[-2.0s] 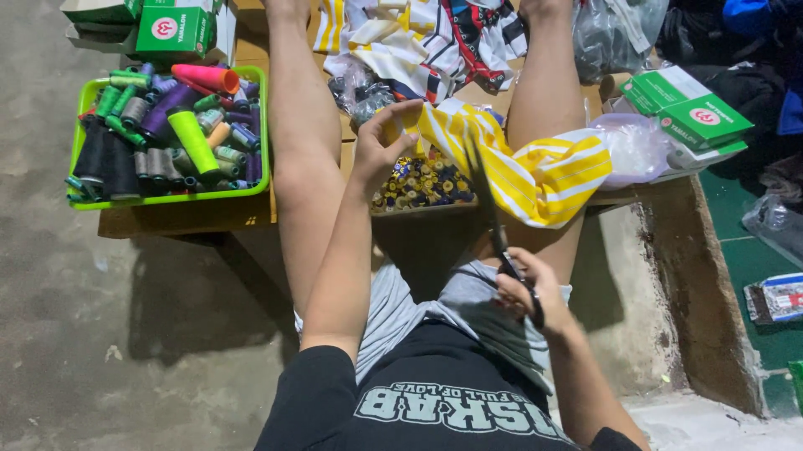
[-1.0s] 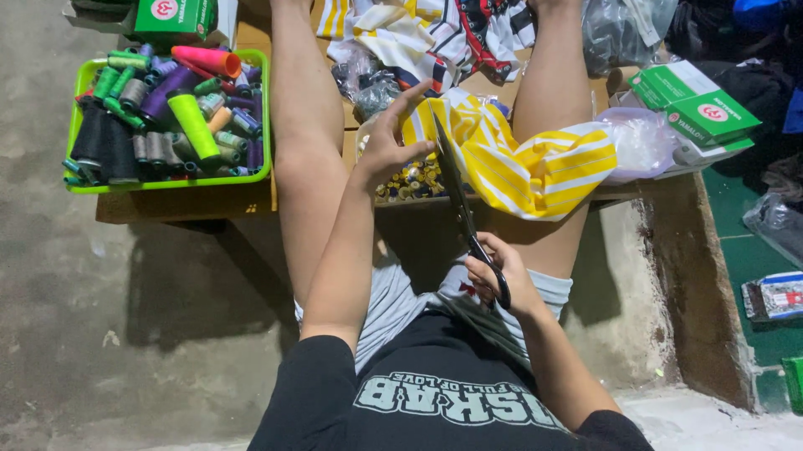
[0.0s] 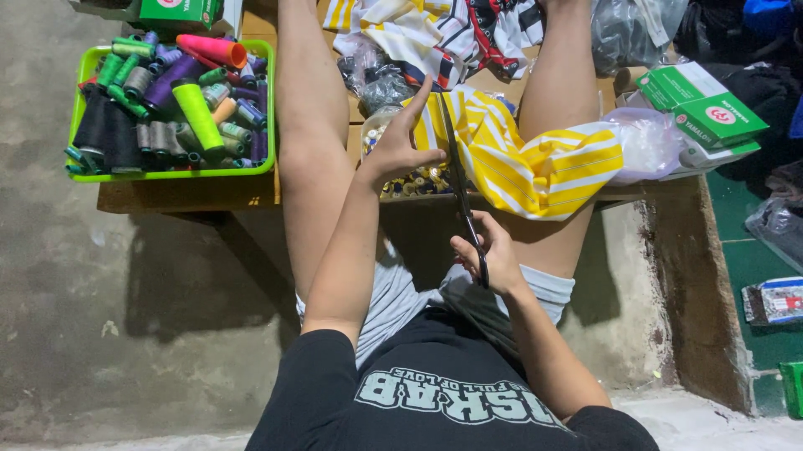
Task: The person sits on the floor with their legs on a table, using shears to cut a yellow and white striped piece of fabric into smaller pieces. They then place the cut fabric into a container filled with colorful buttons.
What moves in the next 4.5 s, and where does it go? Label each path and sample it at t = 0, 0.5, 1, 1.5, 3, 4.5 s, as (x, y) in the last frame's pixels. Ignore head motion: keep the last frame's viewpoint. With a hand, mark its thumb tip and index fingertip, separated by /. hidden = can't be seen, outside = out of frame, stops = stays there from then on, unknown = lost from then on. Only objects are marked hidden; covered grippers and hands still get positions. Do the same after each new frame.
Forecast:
large metal shears: (460, 194) (461, 196) (462, 197) (533, 177) (482, 210) (452, 191)
large yellow and white striped fabric: (527, 159) (526, 160) (527, 160) (513, 158) (545, 117) (542, 124)
left hand: (451, 150)/(432, 75) (450, 152)/(433, 76) (452, 154)/(437, 77) (414, 143)/(437, 121) (427, 122)/(431, 85) (433, 147)/(411, 70)
right hand: (453, 237)/(460, 220) (452, 237)/(459, 224) (453, 239)/(458, 229) (515, 218)/(550, 185) (511, 257)/(484, 231) (468, 246)/(458, 209)

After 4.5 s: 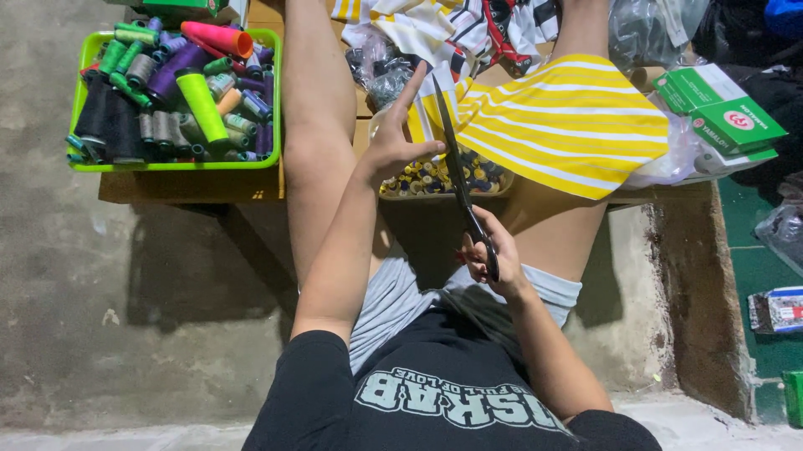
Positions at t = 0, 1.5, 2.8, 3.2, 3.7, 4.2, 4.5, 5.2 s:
large metal shears: (462, 190) (465, 186) outside (623, 208) (493, 222) (475, 202) (474, 189) (476, 182)
large yellow and white striped fabric: (558, 125) (559, 129) (620, 56) (578, 140) stops
left hand: (444, 145)/(423, 65) (448, 144)/(430, 69) outside/(495, 6) (469, 114)/(476, 75) (456, 127)/(457, 79) (457, 137)/(452, 75) (462, 139)/(446, 72) (439, 101)/(447, 101)
right hand: (477, 248)/(467, 209) (473, 242)/(472, 211) (778, 55)/outside (614, 258)/(581, 222) (515, 275)/(487, 259) (485, 254)/(468, 226) (474, 244)/(462, 208) (476, 237)/(466, 204)

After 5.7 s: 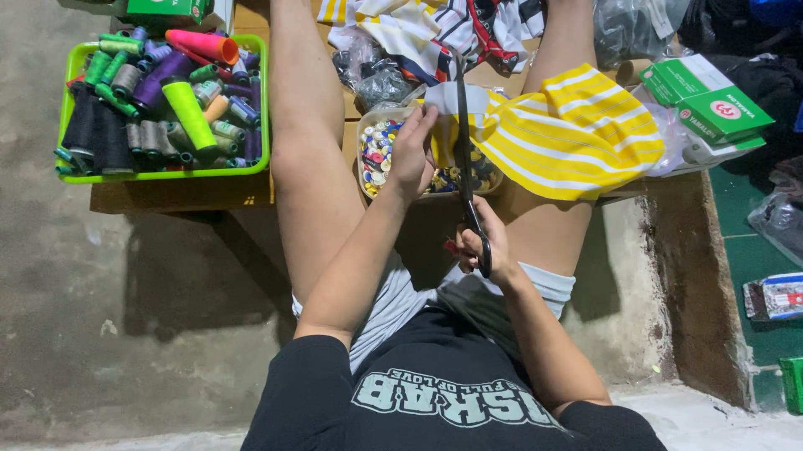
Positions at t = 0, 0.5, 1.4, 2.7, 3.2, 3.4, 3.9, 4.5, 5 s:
large metal shears: (465, 173) (467, 169) (463, 169) (465, 156) (465, 155) (464, 152) (459, 144) (471, 147) (474, 153)
yellow and white fabric strip: hidden hidden hidden hidden hidden hidden (419, 133) (415, 139) (415, 158)
small white fabric scrap: hidden hidden hidden hidden hidden hidden (403, 101) (382, 127) (420, 108)
left hand: (427, 111)/(438, 107) (428, 111)/(439, 102) (429, 111)/(436, 111) (427, 113)/(440, 99) (426, 115)/(433, 108) (424, 113)/(434, 105) (406, 105)/(408, 111) (384, 142)/(386, 137) (426, 113)/(426, 113)
right hand: (465, 232)/(456, 198) (464, 227)/(457, 193) (456, 221)/(453, 197) (462, 217)/(453, 187) (466, 213)/(458, 183) (462, 209)/(455, 182) (456, 195)/(462, 159) (466, 200)/(482, 158) (521, 202)/(568, 155)

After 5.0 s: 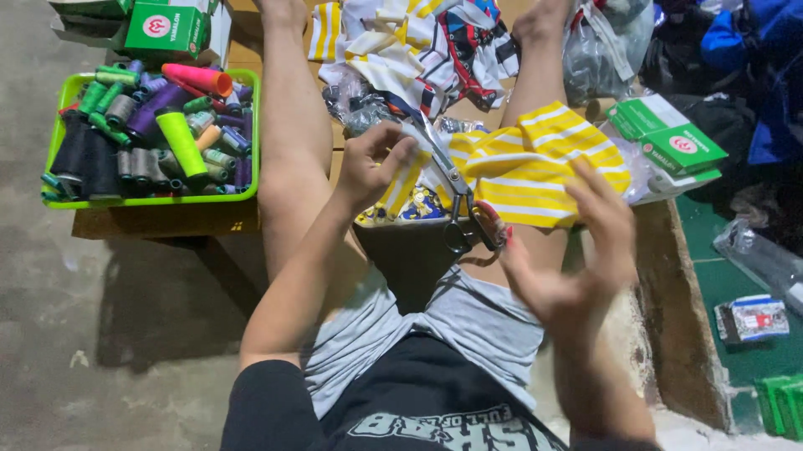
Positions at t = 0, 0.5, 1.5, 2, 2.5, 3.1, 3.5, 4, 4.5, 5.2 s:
yellow and white fabric strip: (403, 183) (406, 160) (417, 159) (478, 168) (473, 246) (460, 269) (462, 293) (461, 276) (451, 281) (475, 241)
small white fabric scrap: (408, 138) (403, 212) hidden hidden hidden hidden hidden hidden hidden hidden
left hand: (414, 142)/(414, 142) (412, 217)/(409, 221) (431, 21)/(434, 23) (431, 216)/(436, 186) (471, 298)/(459, 301) (459, 303)/(452, 291) (444, 322)/(445, 320) (439, 297)/(452, 272) (236, 231)/(250, 227) (385, 309)/(393, 278)
right hand: (501, 224)/(541, 181) (456, 285)/(439, 274) (433, 165)/(420, 169) (467, 190)/(466, 215) (475, 212)/(459, 205) (443, 263)/(433, 244) (441, 289)/(432, 266) (451, 268)/(445, 256) (450, 272)/(448, 274) (483, 239)/(472, 250)

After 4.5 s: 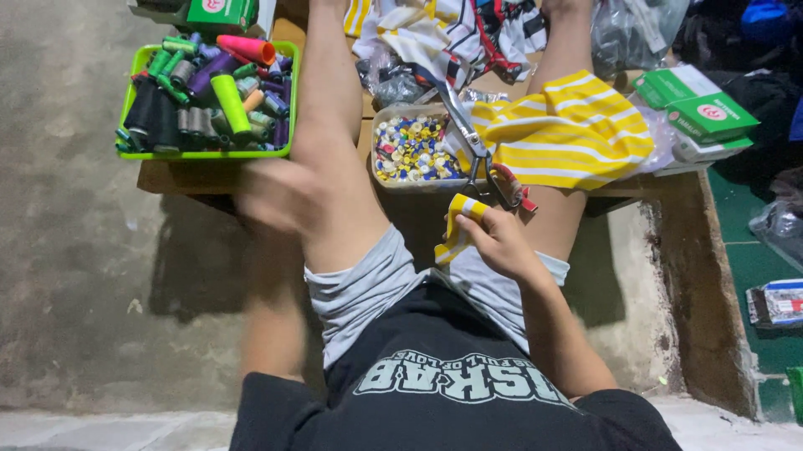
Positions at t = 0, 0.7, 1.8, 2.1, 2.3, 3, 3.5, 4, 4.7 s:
yellow and white fabric strip: (459, 223) (482, 183) (453, 195) (422, 180) (434, 220) (456, 205) (448, 208) (457, 219) (436, 219)
left hand: (271, 188)/(283, 186) (398, 245)/(406, 218) (444, 157)/(436, 181) (412, 93)/(413, 109) (441, 144)/(441, 121) (456, 226)/(454, 240) (427, 188)/(442, 179) (459, 202)/(464, 190) (442, 198)/(441, 186)
right hand: (461, 220)/(459, 224) (493, 188)/(481, 198) (437, 184)/(446, 202) (429, 237)/(421, 235) (443, 238)/(437, 227) (464, 187)/(457, 190) (469, 223)/(469, 231) (446, 240)/(447, 234) (430, 246)/(433, 246)

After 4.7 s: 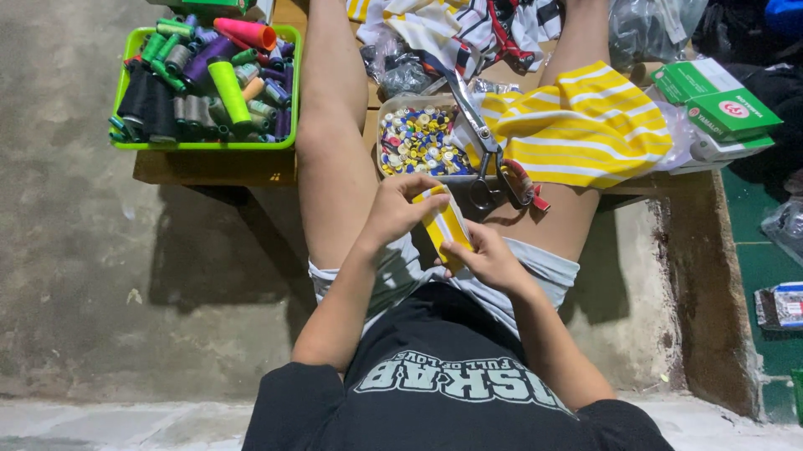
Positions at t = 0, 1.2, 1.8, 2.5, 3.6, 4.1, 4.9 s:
large yellow and white striped fabric: (578, 127) (578, 127) (578, 127) (578, 119) (494, 220) (436, 35) (447, 14)
left hand: (448, 199)/(447, 186) (403, 170)/(405, 170) (489, 164)/(495, 158) (517, 184)/(506, 120) (417, 167)/(415, 136) (396, 151)/(396, 144) (421, 80)/(427, 49)
right hand: (435, 249)/(438, 248) (443, 157)/(445, 109) (545, 180)/(566, 147) (628, 136)/(616, 121) (522, 219)/(515, 216) (487, 71)/(507, 28) (501, 128)/(493, 103)

